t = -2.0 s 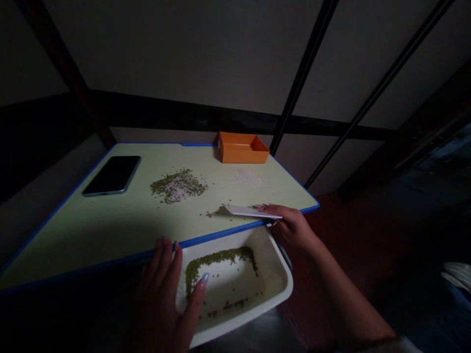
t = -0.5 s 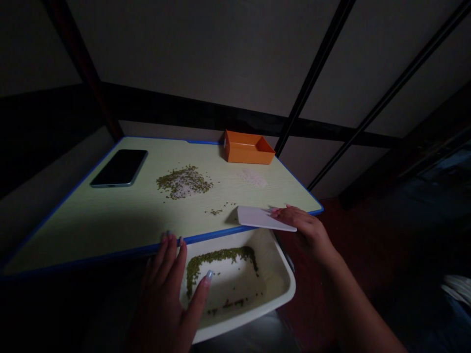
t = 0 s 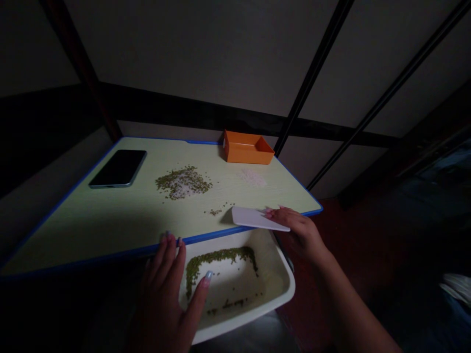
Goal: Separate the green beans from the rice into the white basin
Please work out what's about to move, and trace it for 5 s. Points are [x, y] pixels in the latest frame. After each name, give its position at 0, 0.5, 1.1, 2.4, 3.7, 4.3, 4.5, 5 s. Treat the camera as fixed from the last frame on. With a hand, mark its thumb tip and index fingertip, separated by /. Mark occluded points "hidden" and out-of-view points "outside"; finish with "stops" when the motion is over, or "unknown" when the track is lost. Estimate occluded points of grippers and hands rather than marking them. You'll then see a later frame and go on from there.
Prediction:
white plastic scraper: [258, 219] [255, 214] [256, 218] [245, 209] [260, 223] [254, 220] stops
right hand: [278, 228]/[265, 221] [274, 225]/[263, 218] [276, 229]/[264, 222] [267, 216]/[252, 212] [282, 231]/[267, 225] [276, 229]/[261, 223] stops

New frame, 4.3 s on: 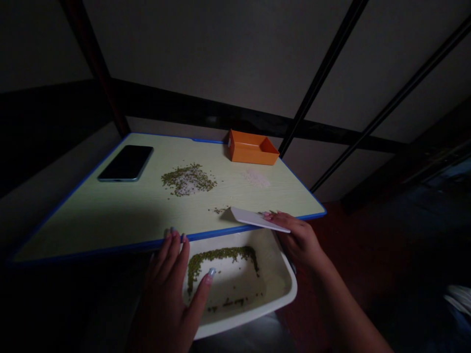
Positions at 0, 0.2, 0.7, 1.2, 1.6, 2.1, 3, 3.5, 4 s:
white plastic scraper: [258, 220] [256, 217] [256, 220] [256, 217] [255, 219] [272, 202] [250, 196] [248, 200] [240, 205]
right hand: [279, 229]/[265, 223] [278, 227]/[264, 220] [279, 228]/[264, 222] [278, 224]/[265, 219] [278, 225]/[264, 221] [291, 205]/[285, 206] [265, 193]/[263, 180] [263, 193]/[259, 183] [256, 197]/[251, 184]

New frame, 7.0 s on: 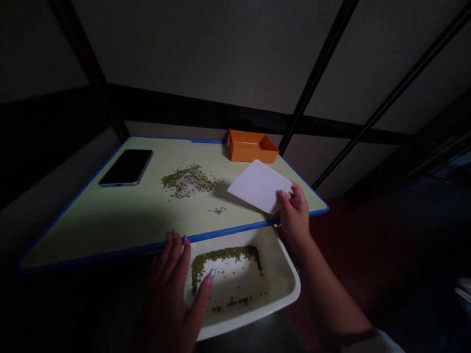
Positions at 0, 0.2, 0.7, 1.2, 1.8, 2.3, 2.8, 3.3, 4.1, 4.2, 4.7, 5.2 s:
white plastic scraper: [260, 187] [263, 203] [242, 231] [248, 226] [245, 226] [243, 227] [240, 227] [238, 224] [239, 204] [244, 197] [245, 192] [240, 176]
right hand: [278, 191]/[280, 186] [283, 213]/[282, 217] [269, 239]/[258, 240] [275, 238]/[262, 237] [272, 237]/[259, 237] [269, 238]/[256, 236] [264, 238]/[251, 235] [264, 236]/[249, 234] [265, 217]/[247, 207] [267, 211]/[250, 200] [264, 205]/[249, 194] [254, 189]/[245, 180]

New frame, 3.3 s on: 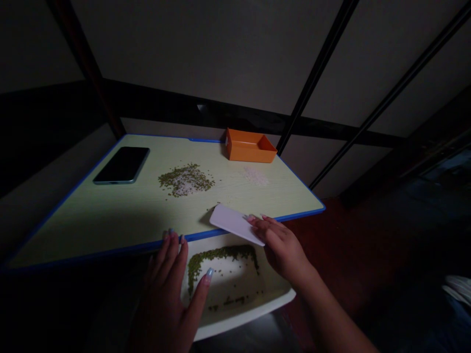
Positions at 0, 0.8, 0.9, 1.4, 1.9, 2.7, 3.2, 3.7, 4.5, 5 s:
white plastic scraper: [236, 224] [237, 203] [242, 197] [243, 192] [238, 176] [228, 182] [243, 179] [247, 192] [245, 193] [244, 195]
right hand: [262, 235]/[247, 233] [263, 217]/[245, 206] [264, 210]/[248, 199] [261, 205]/[247, 194] [252, 189]/[243, 179] [246, 193]/[235, 183] [260, 180]/[256, 180] [262, 181]/[259, 180] [261, 182]/[257, 183] [262, 182]/[257, 184]

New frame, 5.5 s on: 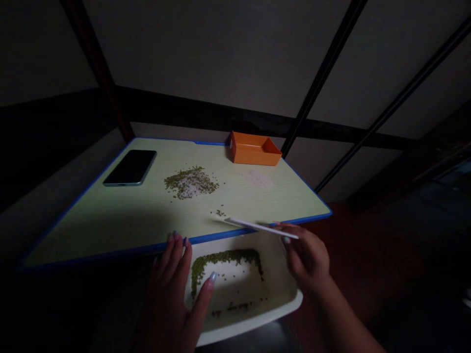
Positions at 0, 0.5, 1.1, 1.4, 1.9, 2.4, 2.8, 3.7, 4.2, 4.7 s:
white plastic scraper: [259, 227] [256, 216] [250, 215] [255, 210] [254, 217] [241, 239] [241, 238] [260, 228] [229, 237] [238, 223]
right hand: [285, 238]/[274, 236] [280, 238]/[264, 224] [273, 234]/[255, 220] [277, 229]/[261, 215] [278, 235]/[262, 223] [271, 250]/[254, 241] [271, 247]/[255, 241] [283, 245]/[269, 231] [258, 250]/[241, 241] [268, 238]/[249, 223]

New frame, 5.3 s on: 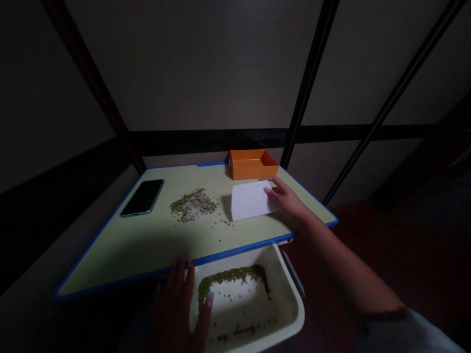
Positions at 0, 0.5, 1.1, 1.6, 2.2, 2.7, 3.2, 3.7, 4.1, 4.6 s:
white plastic scraper: [252, 200] [252, 203] [248, 208] [236, 221] [241, 220] [241, 228] [247, 202] [272, 178] [274, 177] [286, 172]
left hand: [200, 302]/[195, 267] [203, 299]/[193, 266] [209, 293]/[192, 262] stops
right hand: [264, 190]/[263, 185] [264, 194]/[259, 187] [260, 199]/[256, 191] [248, 211]/[244, 201] [253, 209]/[250, 199] [254, 219]/[253, 207] [264, 199]/[264, 193] [279, 189]/[286, 179] [279, 190]/[283, 180] [285, 186]/[292, 179]

